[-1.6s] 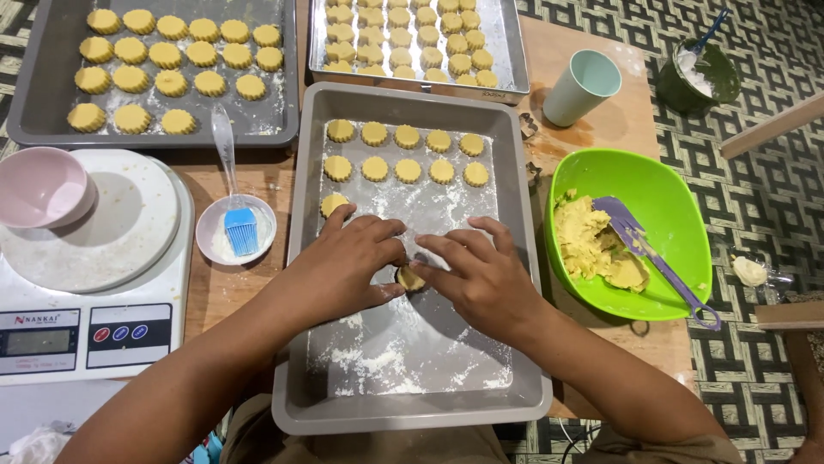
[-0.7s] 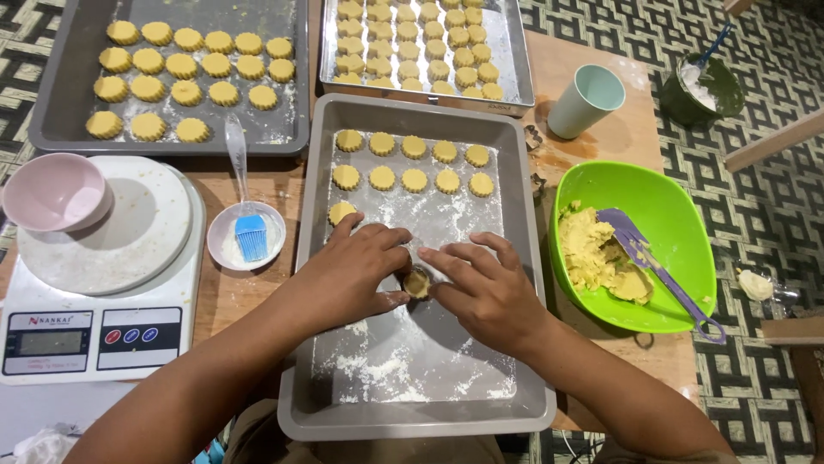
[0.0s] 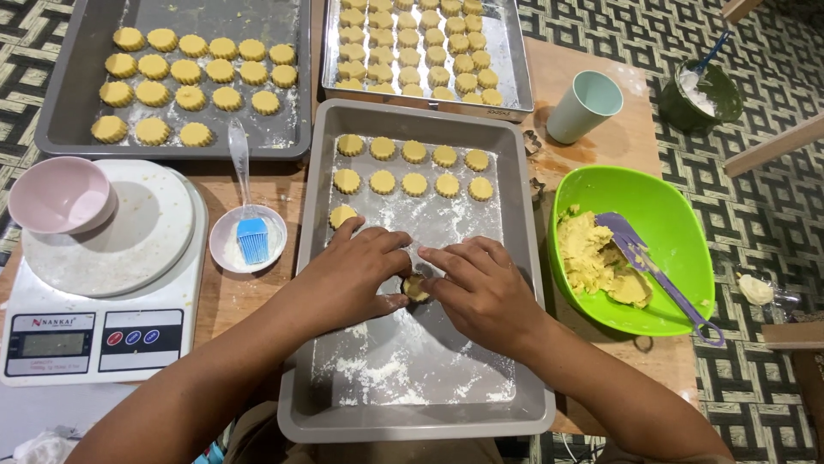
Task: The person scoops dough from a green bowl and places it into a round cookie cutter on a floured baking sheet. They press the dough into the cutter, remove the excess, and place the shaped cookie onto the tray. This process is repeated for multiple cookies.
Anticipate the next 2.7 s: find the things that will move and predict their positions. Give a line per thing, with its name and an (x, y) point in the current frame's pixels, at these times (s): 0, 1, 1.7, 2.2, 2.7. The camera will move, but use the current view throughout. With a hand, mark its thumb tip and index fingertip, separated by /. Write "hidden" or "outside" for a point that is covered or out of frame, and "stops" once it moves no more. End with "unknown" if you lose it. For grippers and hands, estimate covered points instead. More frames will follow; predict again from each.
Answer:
right hand: (428, 278)/(432, 289) (429, 279)/(429, 287) (596, 307)/(575, 298) outside outside

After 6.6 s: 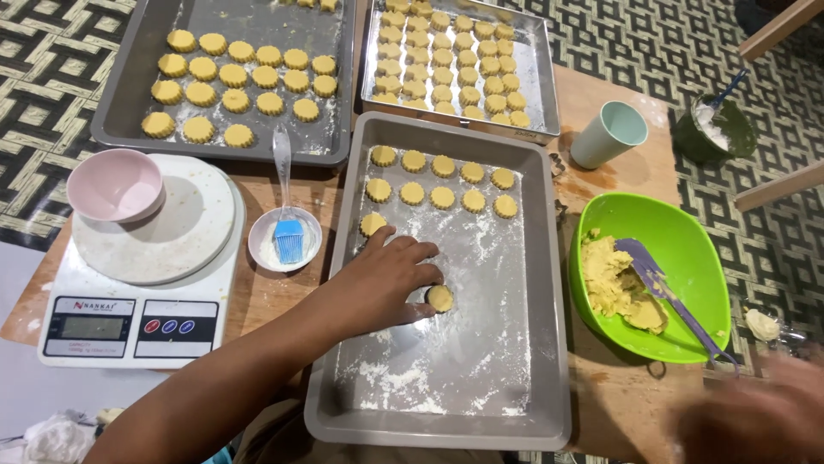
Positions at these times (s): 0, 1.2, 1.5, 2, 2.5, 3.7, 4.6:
right hand: (707, 407)/(699, 409) (445, 318)/(441, 300) (448, 315)/(440, 292) (446, 322)/(435, 291) (447, 320)/(437, 290) (467, 299)/(453, 296) (462, 306)/(451, 307)

